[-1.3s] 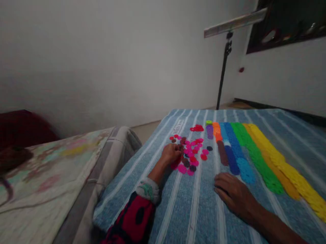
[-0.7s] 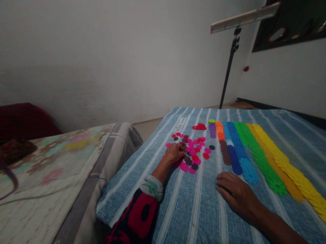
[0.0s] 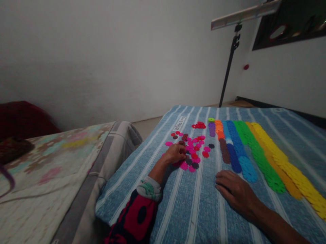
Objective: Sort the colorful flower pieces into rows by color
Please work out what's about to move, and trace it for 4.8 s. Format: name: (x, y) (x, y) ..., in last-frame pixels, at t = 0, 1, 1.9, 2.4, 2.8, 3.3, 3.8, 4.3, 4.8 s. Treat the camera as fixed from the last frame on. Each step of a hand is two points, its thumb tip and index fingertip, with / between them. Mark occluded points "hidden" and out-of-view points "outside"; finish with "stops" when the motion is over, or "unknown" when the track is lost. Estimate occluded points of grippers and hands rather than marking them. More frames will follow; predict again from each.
brown flower piece: (184, 152) (186, 155) (186, 155) (186, 155) (187, 153) (224, 156) (226, 158) (226, 161) (227, 163)
left hand: (186, 159)/(183, 158) (185, 161)/(183, 163) (185, 162)/(185, 163) (185, 163)/(185, 160) (186, 159)/(184, 156) (222, 161)/(219, 158) (223, 161)/(224, 159) stops

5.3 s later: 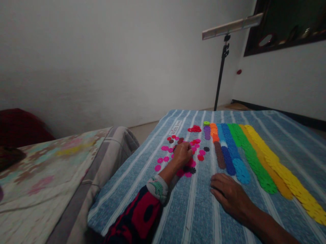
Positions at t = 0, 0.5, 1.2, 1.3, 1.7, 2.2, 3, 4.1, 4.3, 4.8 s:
brown flower piece: (177, 147) (177, 147) (178, 147) (178, 147) (175, 147) (174, 147) (176, 147) (178, 146) (179, 146) (189, 148)
left hand: (190, 151)/(191, 152) (175, 149)/(175, 150) (177, 146)/(175, 147) (178, 147)/(176, 147) (174, 148)/(174, 149) (173, 149)/(174, 150) (175, 148)/(176, 147) (180, 149)/(178, 147) (179, 149)/(177, 146) (189, 150)/(187, 149)

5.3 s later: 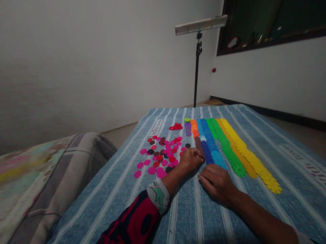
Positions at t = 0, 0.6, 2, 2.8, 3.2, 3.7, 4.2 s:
brown flower piece: (202, 158) (202, 161) (203, 164) stops
left hand: (202, 161)/(202, 160) (201, 162)/(205, 161) (164, 156)/(165, 159) (154, 163)/(159, 160) (158, 157)/(157, 157) (157, 159)/(158, 158) (157, 155)/(157, 155)
right hand: (201, 175)/(203, 183) (205, 170)/(210, 179) (199, 178)/(208, 188) (200, 181)/(208, 190) stops

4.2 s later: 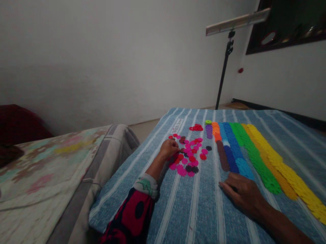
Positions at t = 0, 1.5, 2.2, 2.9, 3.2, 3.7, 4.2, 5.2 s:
brown flower piece: (177, 146) (178, 144) (224, 164) (225, 167) stops
left hand: (177, 150)/(177, 151) (179, 145)/(176, 145) (224, 167)/(225, 166) (221, 169)/(223, 169) (217, 165)/(219, 165) (175, 144)/(177, 144) (181, 142)/(180, 142) (180, 137)/(179, 136)

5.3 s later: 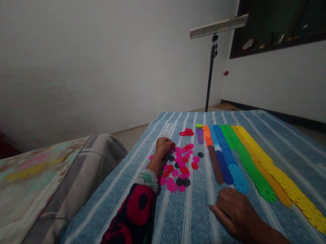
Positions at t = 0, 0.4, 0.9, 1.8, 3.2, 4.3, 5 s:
brown flower piece: (173, 145) (174, 144) (174, 144) (214, 171) (220, 180) (222, 184) (222, 184)
left hand: (172, 144)/(171, 144) (174, 145)/(173, 147) (174, 145)/(172, 144) (214, 172)/(210, 171) (214, 182)/(211, 181) (198, 159)/(197, 163) (165, 149)/(162, 151)
right hand: (214, 203)/(221, 216) (213, 201)/(220, 213) (213, 201)/(220, 214) (215, 197)/(222, 208) (211, 206)/(219, 213) (214, 208)/(219, 219) (214, 207)/(219, 219)

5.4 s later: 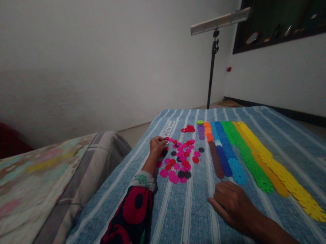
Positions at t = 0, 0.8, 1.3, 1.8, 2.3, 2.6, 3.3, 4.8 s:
brown flower piece: (166, 142) (219, 173) (219, 174) (220, 175) stops
left hand: (167, 141)/(165, 142) (219, 178)/(218, 177) (219, 175)/(219, 175) (215, 178)/(215, 177) (214, 175)/(213, 177) (207, 180)/(206, 183) (205, 187)/(207, 188) (194, 167)/(198, 165)

